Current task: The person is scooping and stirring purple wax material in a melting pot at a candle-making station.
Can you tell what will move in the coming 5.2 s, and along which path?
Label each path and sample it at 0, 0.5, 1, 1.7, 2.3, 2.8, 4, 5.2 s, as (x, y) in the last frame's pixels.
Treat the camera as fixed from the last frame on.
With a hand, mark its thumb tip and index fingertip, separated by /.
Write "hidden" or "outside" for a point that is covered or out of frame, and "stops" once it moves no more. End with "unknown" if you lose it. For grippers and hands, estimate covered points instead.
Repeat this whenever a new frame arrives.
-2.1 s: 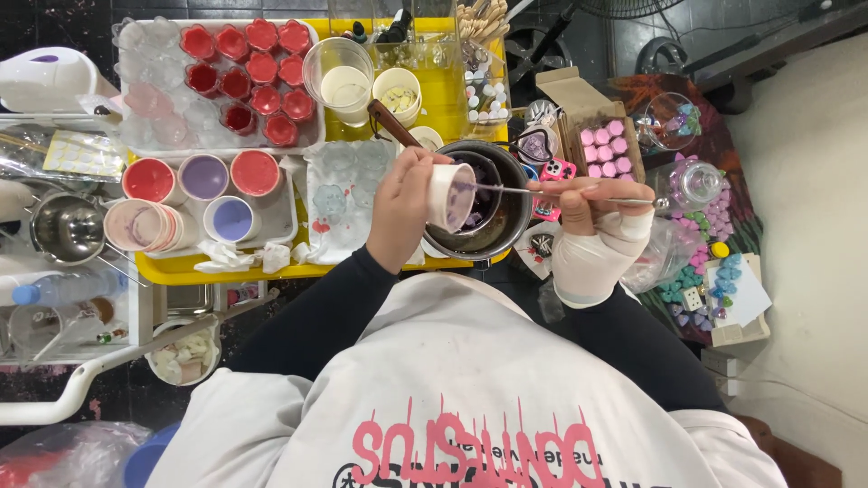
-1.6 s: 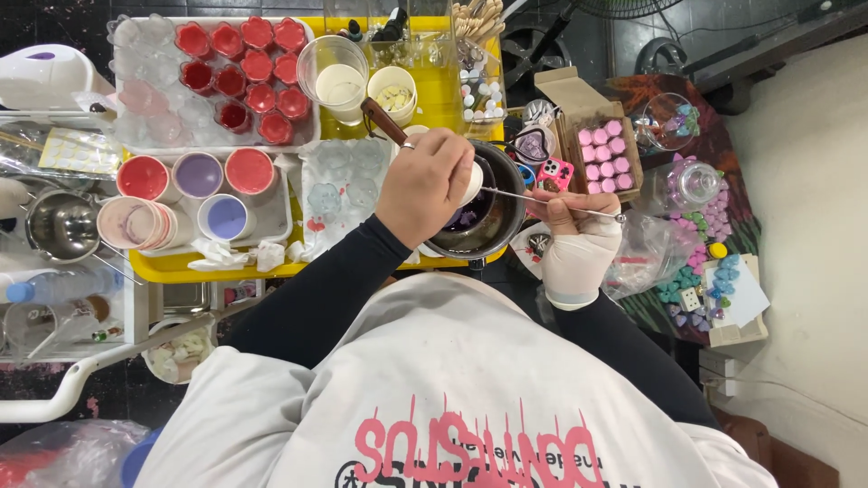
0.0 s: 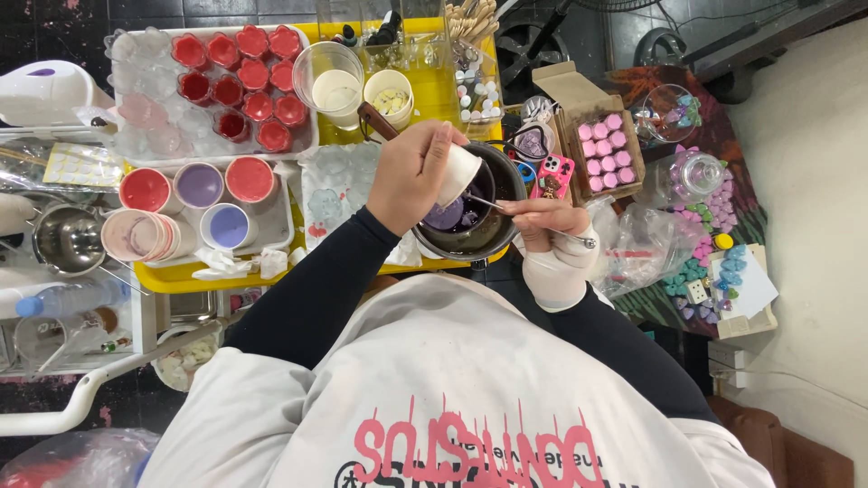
long metal stirring spoon: (522, 218) (535, 212) (539, 212) (528, 222) (544, 222) (538, 202) (524, 232) (548, 205)
left hand: (445, 129)/(457, 141) (473, 151)/(476, 150) (451, 124)/(470, 136) (444, 120)/(468, 140) (446, 120)/(478, 145) (415, 103)/(460, 135) (444, 127)/(471, 144) (443, 115)/(478, 139)
right hand: (520, 223)/(539, 220) (532, 213)/(551, 213) (541, 216)/(560, 218) (525, 245)/(543, 242) (542, 230)/(561, 231) (542, 198)/(561, 203) (525, 243)/(533, 245) (542, 211)/(557, 214)

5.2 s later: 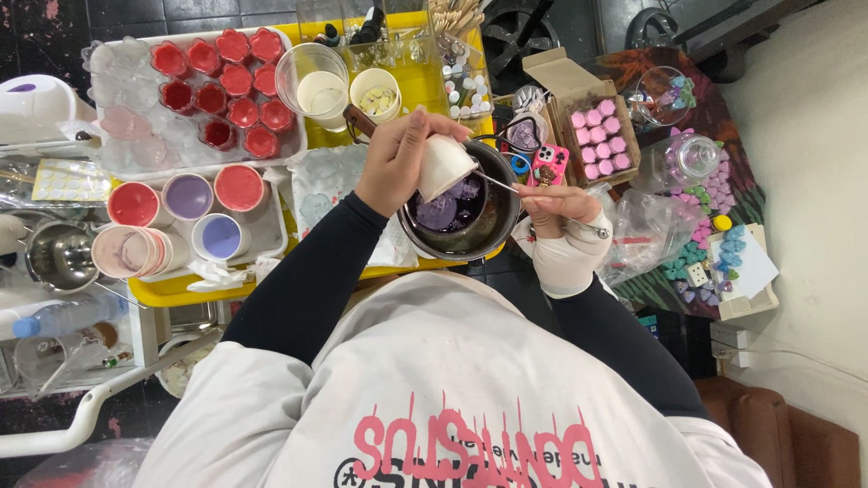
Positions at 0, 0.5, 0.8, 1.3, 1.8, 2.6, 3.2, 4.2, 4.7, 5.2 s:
white paper cup with purple wax: (445, 167) (439, 165) (441, 165) (440, 168) (432, 163) (441, 173) (435, 167) (353, 194) stops
long metal stirring spoon: (532, 199) (534, 212) (534, 210) (525, 206) (537, 218) (538, 213) (541, 218) (559, 187) (577, 193) (565, 183)
left hand: (419, 113)/(458, 136) (391, 115)/(445, 130) (404, 122)/(447, 134) (391, 110)/(448, 133) (383, 109)/(435, 127) (402, 130)/(446, 144) (393, 125)/(437, 136) (281, 159)/(336, 162) (289, 159)/(337, 162) (298, 157)/(342, 161)
right hand: (526, 206)/(541, 208) (541, 208)/(558, 212) (542, 206)/(558, 208) (527, 210)/(545, 214) (544, 217)/(562, 218) (546, 216)/(565, 219) (554, 216)/(570, 217) (569, 178)/(591, 182) (589, 182)/(615, 187) (574, 175)/(597, 179)

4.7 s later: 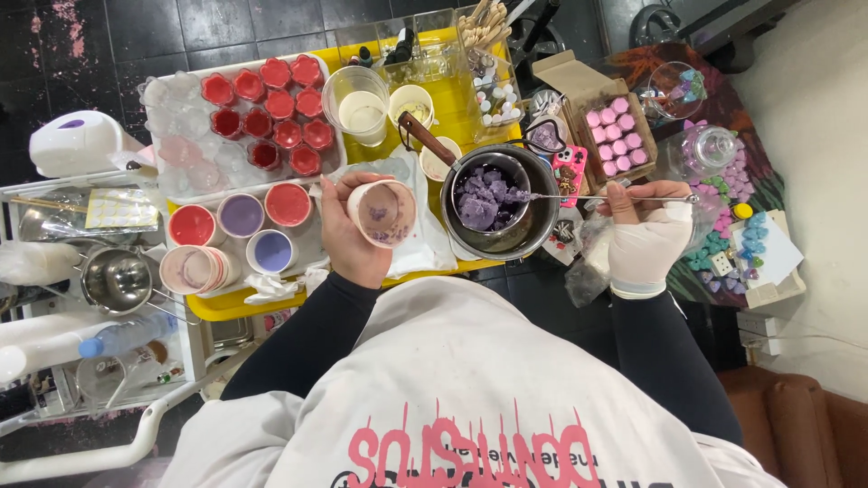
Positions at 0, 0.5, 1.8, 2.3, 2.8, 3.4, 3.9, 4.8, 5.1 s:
long metal stirring spoon: (604, 198) (591, 188) (619, 191) (602, 186) (612, 182) (597, 215) (612, 217) (595, 228) (612, 228)
left hand: (321, 181)/(367, 181) (330, 178)/(371, 179) (342, 176)/(378, 179) stops
right hand: (615, 186)/(642, 190) (601, 180)/(624, 183) (639, 179)/(659, 184) (623, 177)/(639, 180) (625, 173)/(646, 175) (613, 213)/(634, 215) (620, 213)/(650, 215) (615, 221)/(637, 227) (628, 221)/(654, 227)

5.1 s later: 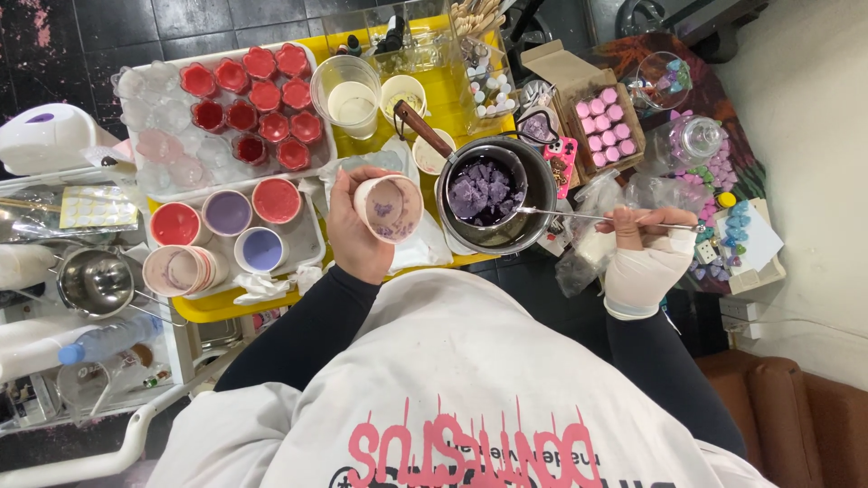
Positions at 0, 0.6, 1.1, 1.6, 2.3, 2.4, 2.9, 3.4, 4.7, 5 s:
long metal stirring spoon: (608, 220) (634, 195) (619, 166) (620, 170) (614, 183) (621, 182) (574, 174) (600, 175) (595, 204) (590, 197)
right hand: (623, 212)/(649, 218) (647, 189)/(673, 192) (646, 145)/(659, 150) (658, 148)/(664, 155) (639, 175)/(659, 179) (645, 171)/(666, 175) (608, 167)/(618, 167) (635, 170)/(648, 171) (621, 200)/(640, 204) (621, 197)/(640, 199)

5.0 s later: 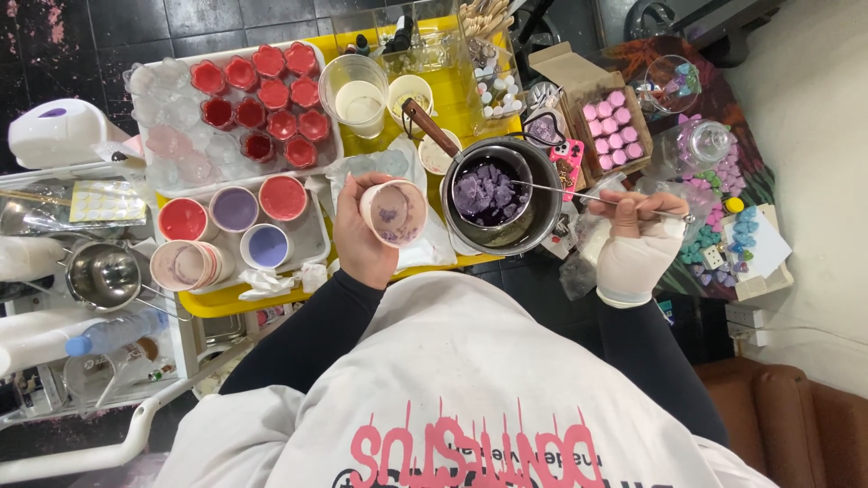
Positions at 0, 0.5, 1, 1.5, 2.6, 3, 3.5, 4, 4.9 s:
white paper cup with purple wax: (395, 211) (403, 211) (427, 231) (407, 207) (418, 224) (424, 228) (419, 232) (419, 232) (481, 170)
long metal stirring spoon: (597, 199) (599, 192) (505, 262) (438, 305) (494, 263) (513, 241) (492, 261) (487, 259) (545, 217)
left hand: (346, 180)/(380, 182) (367, 179)/(398, 176) (405, 189)/(440, 189) (342, 172)/(395, 168) (362, 169)/(424, 184) (373, 173)/(430, 187) (372, 178)/(426, 196) (372, 177)/(424, 195) (463, 128)/(491, 141)
right hand: (628, 200)/(647, 203) (697, 195)/(661, 197) (532, 297)/(527, 279) (460, 367)/(469, 346) (542, 298)/(525, 271) (571, 282)/(538, 261) (534, 297)/(519, 277) (528, 295)/(519, 272) (577, 233)/(565, 235)

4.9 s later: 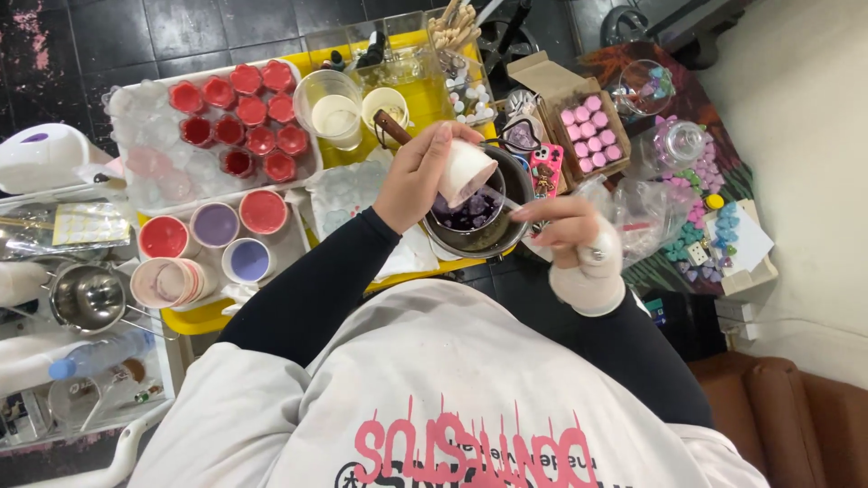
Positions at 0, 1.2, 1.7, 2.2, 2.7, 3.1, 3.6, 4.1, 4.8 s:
white paper cup with purple wax: (465, 172) (479, 189) (471, 174) (472, 169) (464, 171) (457, 165) (453, 175) (426, 189) (411, 222)
long metal stirring spoon: (529, 216) (535, 245) (550, 225) (492, 258) (531, 241) (541, 202) (534, 228) (495, 236) (466, 266)
left hand: (444, 132)/(473, 143) (487, 163)/(491, 170) (468, 138)/(474, 146) (470, 134)/(468, 133) (444, 116)/(470, 145) (443, 107)/(469, 136) (426, 129)/(470, 135) (394, 143)/(441, 149) (381, 178)/(425, 194)
right hand: (561, 229)/(549, 233) (551, 263)/(546, 271) (583, 248)/(571, 246) (511, 284)/(509, 285) (537, 264)/(542, 267) (570, 216)/(564, 217) (549, 260)/(546, 255) (530, 240)/(529, 245) (476, 274)/(477, 278)

